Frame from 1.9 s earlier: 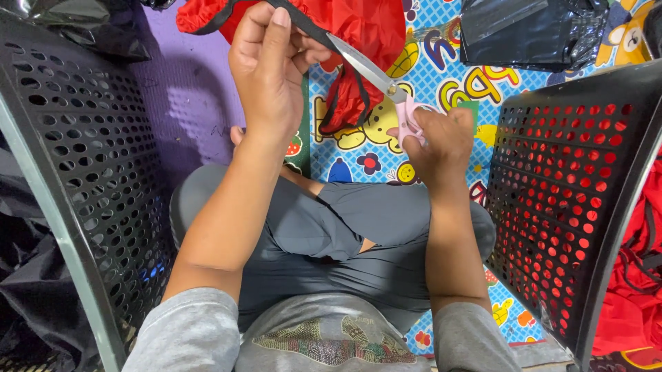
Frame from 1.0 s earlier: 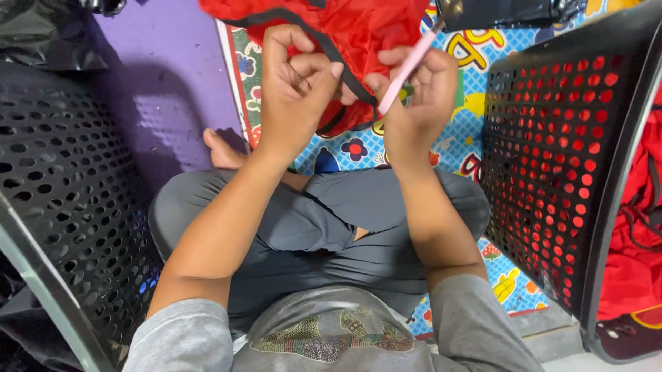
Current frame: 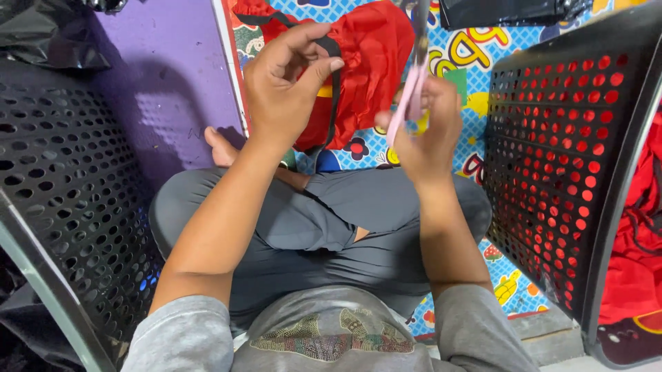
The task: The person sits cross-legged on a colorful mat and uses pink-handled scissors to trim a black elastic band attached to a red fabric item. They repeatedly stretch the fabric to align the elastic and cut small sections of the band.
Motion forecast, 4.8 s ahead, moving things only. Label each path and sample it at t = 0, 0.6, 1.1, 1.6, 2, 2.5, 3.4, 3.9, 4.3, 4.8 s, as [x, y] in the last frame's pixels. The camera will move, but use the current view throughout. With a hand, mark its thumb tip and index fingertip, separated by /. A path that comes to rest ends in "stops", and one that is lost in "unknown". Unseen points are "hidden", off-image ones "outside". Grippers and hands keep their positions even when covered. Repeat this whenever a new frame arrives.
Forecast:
pink-handled scissors: [420, 57] [364, 88] [368, 86] [367, 84] [365, 85] [368, 88] [368, 81] [361, 88] [367, 83] [368, 82]
red fabric item with black elastic band: [357, 62] [338, 39] [339, 36] [340, 33] [338, 32] [339, 33] [338, 32] [333, 31] [339, 32] [340, 30]
left hand: [335, 63]/[324, 29] [309, 47]/[286, 6] [313, 48]/[285, 2] [313, 47]/[283, 1] [307, 45]/[280, 1] [301, 42]/outside [300, 41]/outside [300, 39]/outside stops
right hand: [378, 113]/[416, 84] [372, 137]/[385, 116] [379, 133]/[387, 113] [377, 129]/[385, 113] [378, 133]/[385, 114] [370, 136]/[387, 118] [380, 123]/[385, 113] [372, 132]/[384, 117] [375, 128]/[384, 111] [380, 122]/[387, 109]

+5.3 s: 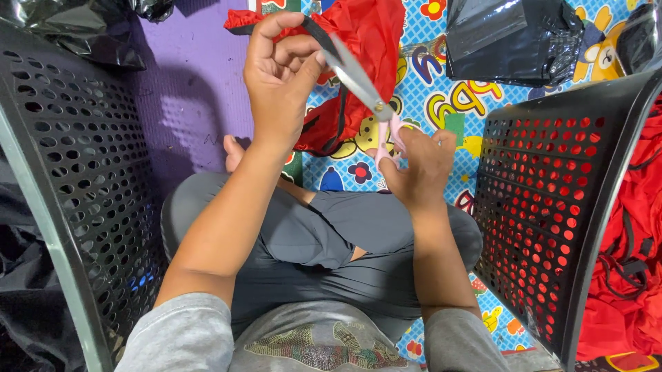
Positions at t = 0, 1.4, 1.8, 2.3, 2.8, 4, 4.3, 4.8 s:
red fabric item with black elastic band: [364, 56] [364, 58] [354, 65] [346, 61] [346, 53] [340, 57] [344, 52] [346, 52]
left hand: [321, 60]/[296, 19] [319, 59]/[299, 19] [297, 46]/[308, 32] [302, 50]/[304, 31] [320, 61]/[299, 22] [319, 60]/[296, 27] [320, 61]/[295, 26] [320, 60]/[291, 29]

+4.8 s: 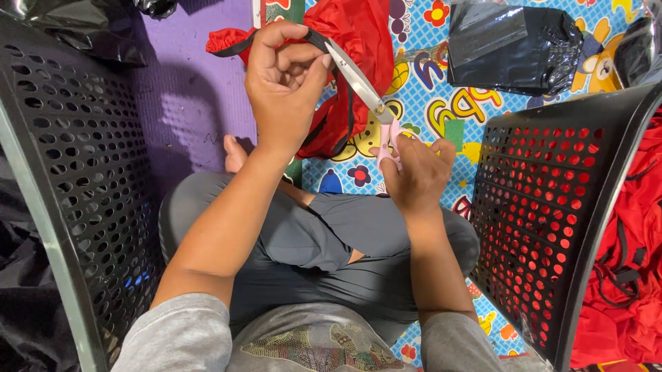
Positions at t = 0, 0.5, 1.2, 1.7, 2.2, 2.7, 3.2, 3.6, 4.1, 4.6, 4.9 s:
pink-handled scissors: [382, 112] [379, 113] [440, 90] [410, 104] [419, 100] [451, 100] stops
red fabric item with black elastic band: [354, 57] [349, 56] [349, 73] [359, 74] [364, 73] [377, 77] [403, 90] [392, 87] [389, 90] stops
left hand: [327, 65]/[300, 33] [329, 63]/[295, 24] [285, 39]/[274, 19] [312, 52]/[307, 29] [338, 76]/[325, 38] [360, 95]/[354, 67] [348, 86]/[360, 84] [352, 91]/[352, 88] [359, 101]/[355, 93] stops
right hand: [380, 145]/[393, 142] [382, 151]/[393, 146] [427, 130]/[435, 122] [399, 138]/[417, 134] [404, 127]/[421, 119] [388, 118]/[405, 110] [392, 115]/[396, 115] [391, 112]/[400, 109] [412, 108]/[413, 108] [396, 114]/[401, 114] [396, 115]/[403, 117]

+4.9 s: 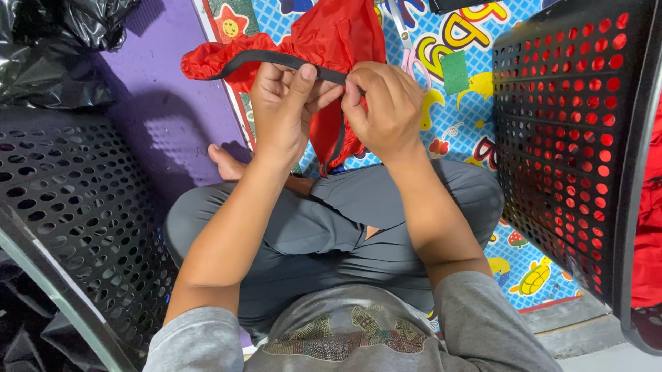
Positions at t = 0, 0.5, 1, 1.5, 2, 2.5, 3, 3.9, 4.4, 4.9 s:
pink-handled scissors: [408, 45] [408, 45] [410, 49] [411, 50] [402, 47] [384, 91] [358, 101] [359, 96] stops
red fabric item with black elastic band: [331, 52] [338, 51] [353, 67] [333, 67] [320, 59] [301, 45] [302, 47] [302, 45] stops
left hand: [306, 73]/[301, 67] [310, 73]/[301, 61] [312, 74]/[290, 52] [303, 77]/[269, 29] [299, 67]/[260, 17] [285, 60]/[240, 9] [288, 61]/[242, 13] [290, 64]/[247, 16] stops
right hand: [350, 77]/[354, 78] [347, 82]/[351, 76] [407, 52]/[399, 59] [410, 92]/[422, 82] [400, 80]/[406, 82] [387, 136]/[398, 115] [371, 141]/[381, 124] [375, 134]/[382, 121] [378, 132]/[384, 119] [381, 130]/[386, 119]

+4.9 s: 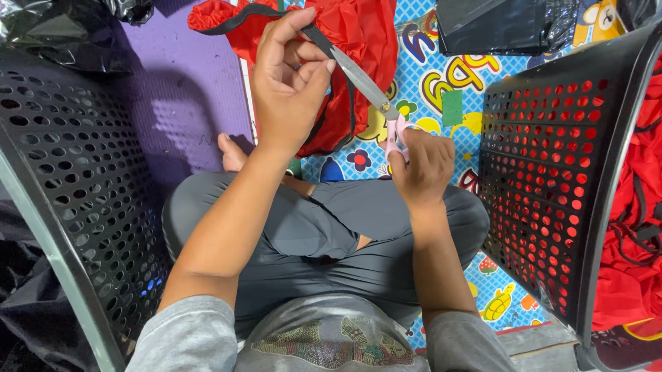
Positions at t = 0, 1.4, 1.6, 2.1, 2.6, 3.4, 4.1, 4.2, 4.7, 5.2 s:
pink-handled scissors: [388, 110] [387, 107] [387, 107] [388, 106] [389, 110] [384, 110] [381, 110] [381, 110] [400, 103] [419, 91]
red fabric item with black elastic band: [352, 52] [348, 51] [348, 50] [348, 51] [344, 51] [344, 53] [343, 58] [346, 60] [340, 64] [348, 85]
left hand: [331, 67]/[309, 16] [329, 66]/[310, 15] [329, 66]/[310, 15] [329, 66]/[310, 15] [329, 66]/[306, 14] [327, 69]/[308, 19] [327, 70]/[302, 19] [327, 70]/[303, 20] [321, 68]/[293, 20] [284, 51]/[272, 24]
right hand: [395, 145]/[403, 135] [393, 143]/[402, 129] [393, 142]/[402, 130] [398, 141]/[404, 130] [393, 146]/[403, 134] [394, 144]/[400, 132] [387, 147]/[394, 132] [388, 146]/[395, 131] [395, 142]/[405, 129] [410, 116]/[425, 118]

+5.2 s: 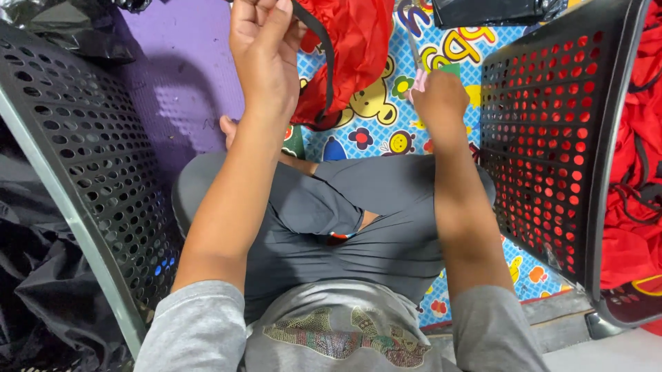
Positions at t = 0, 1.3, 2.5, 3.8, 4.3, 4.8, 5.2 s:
red fabric item with black elastic band: [346, 43] [361, 39] [379, 51] [382, 52] [383, 54] [386, 63] [383, 60]
left hand: [282, 9]/outside [293, 24]/[292, 14] [272, 19]/[297, 16] [279, 29]/[312, 22] [333, 52]/[339, 83] [362, 65]/[370, 45] [369, 69]/[368, 63]
right hand: [410, 90]/[425, 92] [400, 47]/[406, 35] [467, 41]/[439, 49] [446, 50]/[429, 43] [412, 59]/[412, 52] [416, 57]/[400, 64] [378, 71]/[384, 66]

